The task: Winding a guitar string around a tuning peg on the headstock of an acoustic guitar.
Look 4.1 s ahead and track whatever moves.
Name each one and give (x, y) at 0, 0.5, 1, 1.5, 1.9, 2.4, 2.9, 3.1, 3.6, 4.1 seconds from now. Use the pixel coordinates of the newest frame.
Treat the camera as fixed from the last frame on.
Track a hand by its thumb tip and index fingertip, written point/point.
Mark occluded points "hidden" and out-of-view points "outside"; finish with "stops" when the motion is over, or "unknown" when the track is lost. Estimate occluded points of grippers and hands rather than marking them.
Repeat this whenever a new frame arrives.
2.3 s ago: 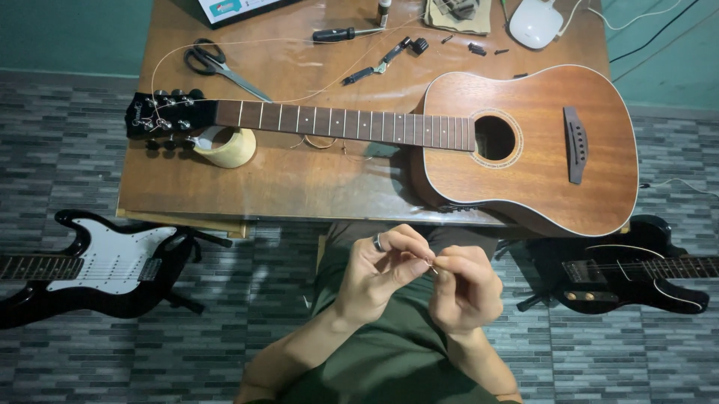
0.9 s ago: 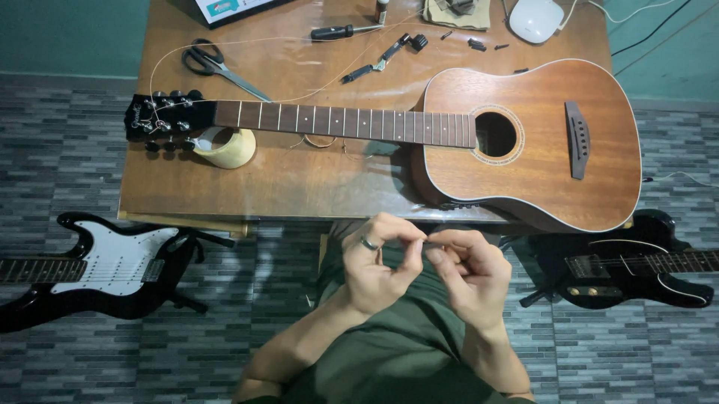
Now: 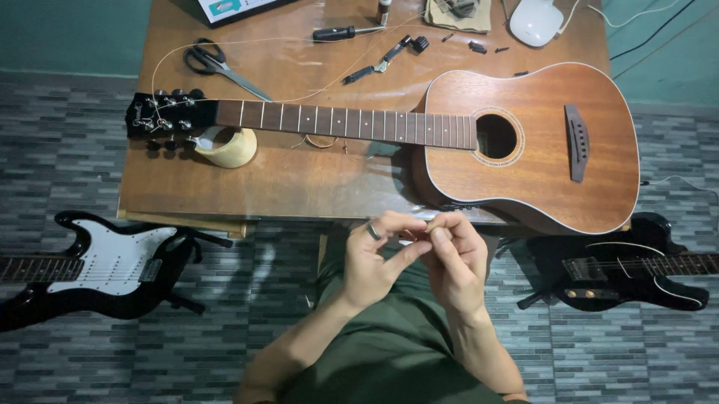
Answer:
thin coiled metal guitar string: (420, 235) (421, 234) (435, 241) (422, 246) (436, 249) (442, 249) (434, 241) (433, 243) (438, 252) (446, 253)
left hand: (430, 243)/(424, 224) (411, 232)/(416, 237) (433, 244)/(434, 241) (422, 247)/(427, 251) (436, 251)/(438, 247) (435, 257)/(439, 249) (434, 246)/(438, 243) (433, 250)/(436, 246) (435, 254)/(435, 253) (440, 262)/(443, 256)
right hand: (439, 227)/(428, 227) (426, 239)/(423, 237) (441, 239)/(431, 241) (427, 251)/(421, 251) (442, 247)/(433, 246) (448, 247)/(437, 248) (437, 242)/(428, 244) (437, 244)/(428, 244) (443, 254)/(436, 260) (453, 256)/(444, 262)

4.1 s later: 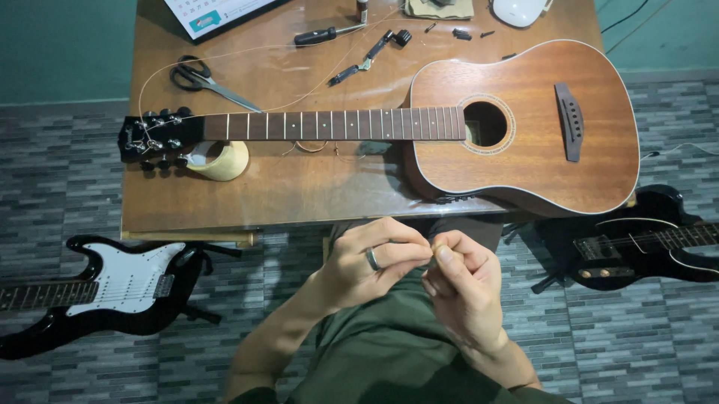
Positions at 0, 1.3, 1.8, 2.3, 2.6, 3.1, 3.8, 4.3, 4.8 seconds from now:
thin coiled metal guitar string: (433, 249) (429, 244) (434, 248) (434, 239) (431, 240) (431, 250) (435, 256) (440, 244) (423, 237)
left hand: (425, 259)/(427, 253) (423, 248)/(424, 244) (428, 249)/(428, 248) (434, 246)/(435, 240) (431, 242)/(429, 243) (430, 249)/(418, 251) (426, 256)/(418, 254) (429, 242)/(438, 244) (402, 239)/(406, 244)
right hand: (442, 251)/(433, 258) (439, 241)/(433, 251) (442, 244)/(437, 253) (440, 237)/(431, 241) (439, 239)/(427, 238) (439, 249)/(440, 239) (450, 253)/(443, 248) (447, 244)/(440, 233) (432, 236)/(422, 238)

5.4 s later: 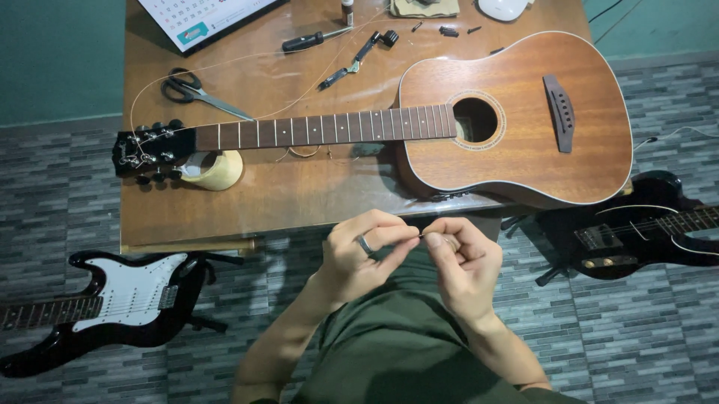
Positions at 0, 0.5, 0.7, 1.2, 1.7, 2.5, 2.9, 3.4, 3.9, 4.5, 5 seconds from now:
thin coiled metal guitar string: (421, 236) (425, 234) (422, 238) (428, 239) (426, 237) (421, 238) (423, 243) (421, 239) (421, 244) (406, 237) (406, 230)
left hand: (416, 237)/(418, 235) (418, 232)/(422, 238) (419, 233)/(420, 237) (421, 240)/(425, 243) (420, 249)/(422, 230) (417, 235)/(417, 237) (418, 243)/(419, 241) (412, 242)/(417, 246) (412, 253)/(408, 236) (399, 236)/(392, 227) (370, 199)/(368, 193)
right hand: (433, 233)/(424, 231) (435, 234)/(427, 231) (430, 238)/(423, 237) (437, 240)/(432, 238) (438, 235)/(429, 232) (434, 238)/(429, 233) (431, 238)/(422, 241) (425, 235)/(418, 247) (432, 245)/(431, 242) (427, 237)/(416, 236) (449, 227)/(449, 227)

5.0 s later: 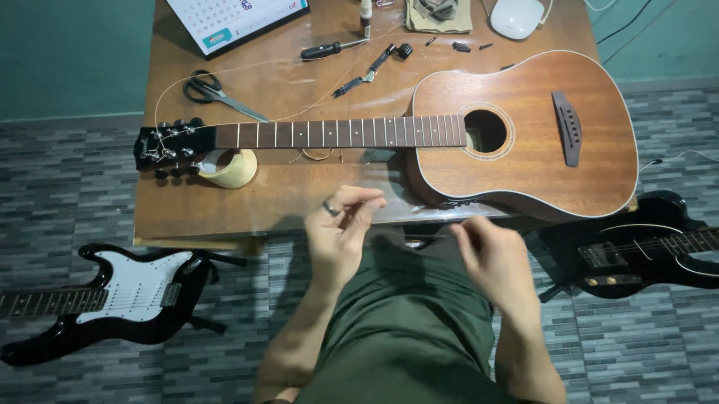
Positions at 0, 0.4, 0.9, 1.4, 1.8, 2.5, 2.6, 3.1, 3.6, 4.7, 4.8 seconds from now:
thin coiled metal guitar string: (413, 232) (412, 224) (399, 228) (409, 220) (400, 224) (411, 218) (410, 221) (412, 219) (412, 220) (422, 217) (423, 217)
left hand: (380, 200)/(379, 194) (369, 196)/(399, 218) (375, 183)/(385, 213) (410, 214)/(394, 231) (413, 230)/(399, 237) (402, 216)/(413, 211) (404, 215)/(415, 210) (405, 219)/(416, 218) (410, 221)/(409, 217) (412, 219)/(415, 220) (413, 219)/(415, 221)
right hand: (454, 232)/(455, 232) (434, 212)/(420, 203) (393, 239)/(394, 234) (417, 236)/(429, 212) (407, 229)/(402, 220) (419, 217)/(421, 207) (415, 225)/(417, 207) (416, 217)/(409, 214) (420, 220)/(416, 216) (432, 215)/(431, 206) (435, 212)/(435, 202)

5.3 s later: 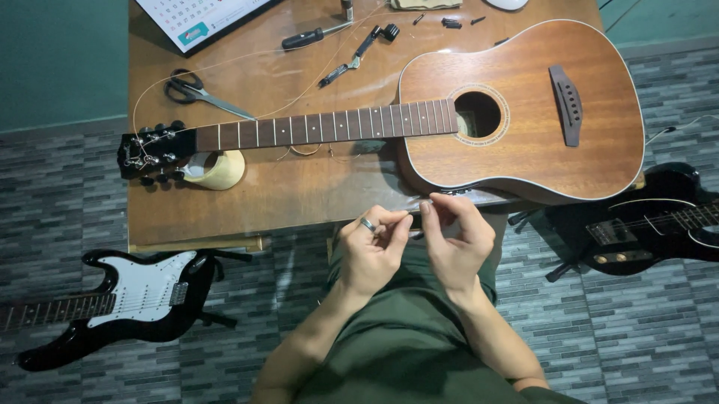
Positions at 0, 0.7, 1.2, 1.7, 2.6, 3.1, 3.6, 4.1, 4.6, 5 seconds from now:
thin coiled metal guitar string: (416, 213) (411, 218) (413, 216) (412, 212) (410, 210) (404, 208) (400, 208) (362, 185) (356, 185) (352, 181)
left hand: (406, 219)/(406, 217) (396, 211)/(407, 216) (408, 216)/(416, 221) (408, 214)/(416, 216) (398, 216)/(409, 206) (391, 207)/(393, 201) (383, 199)/(396, 205) (327, 166)/(327, 194) (323, 167)/(324, 201) (318, 160)/(320, 193)
right hand: (424, 202)/(432, 192) (431, 208)/(424, 201) (421, 206)/(430, 199) (420, 207)/(419, 202) (413, 212)/(433, 199) (416, 209)/(414, 204) (408, 200)/(405, 193) (388, 243)/(376, 250) (397, 265)/(389, 273) (402, 267)/(394, 273)

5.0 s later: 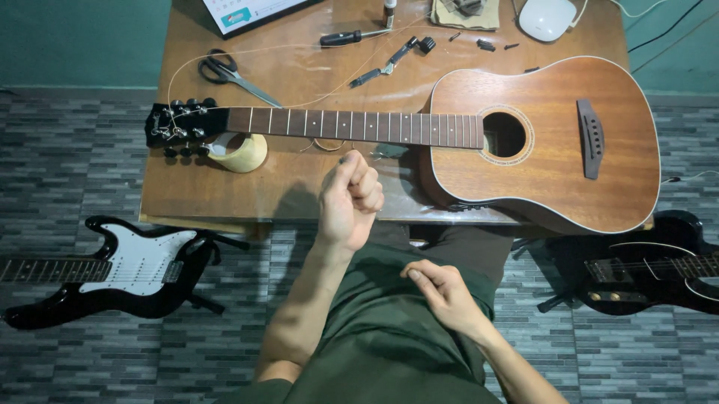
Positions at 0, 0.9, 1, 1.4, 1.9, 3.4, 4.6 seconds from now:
thin coiled metal guitar string: (382, 180) (411, 183) (410, 183) (416, 197) (428, 209) (418, 189) (425, 205)
left hand: (353, 154)/(348, 186) (390, 179)/(403, 188) (384, 173)/(395, 183) (396, 186)/(406, 201) (411, 200)/(422, 218) (372, 167)/(381, 185) (411, 183)/(411, 203)
right hand: (411, 272)/(402, 277) (397, 211)/(398, 206) (400, 219)/(402, 214) (431, 193)/(428, 180) (439, 195)/(441, 180) (499, 195)/(500, 195) (444, 197)/(441, 177)

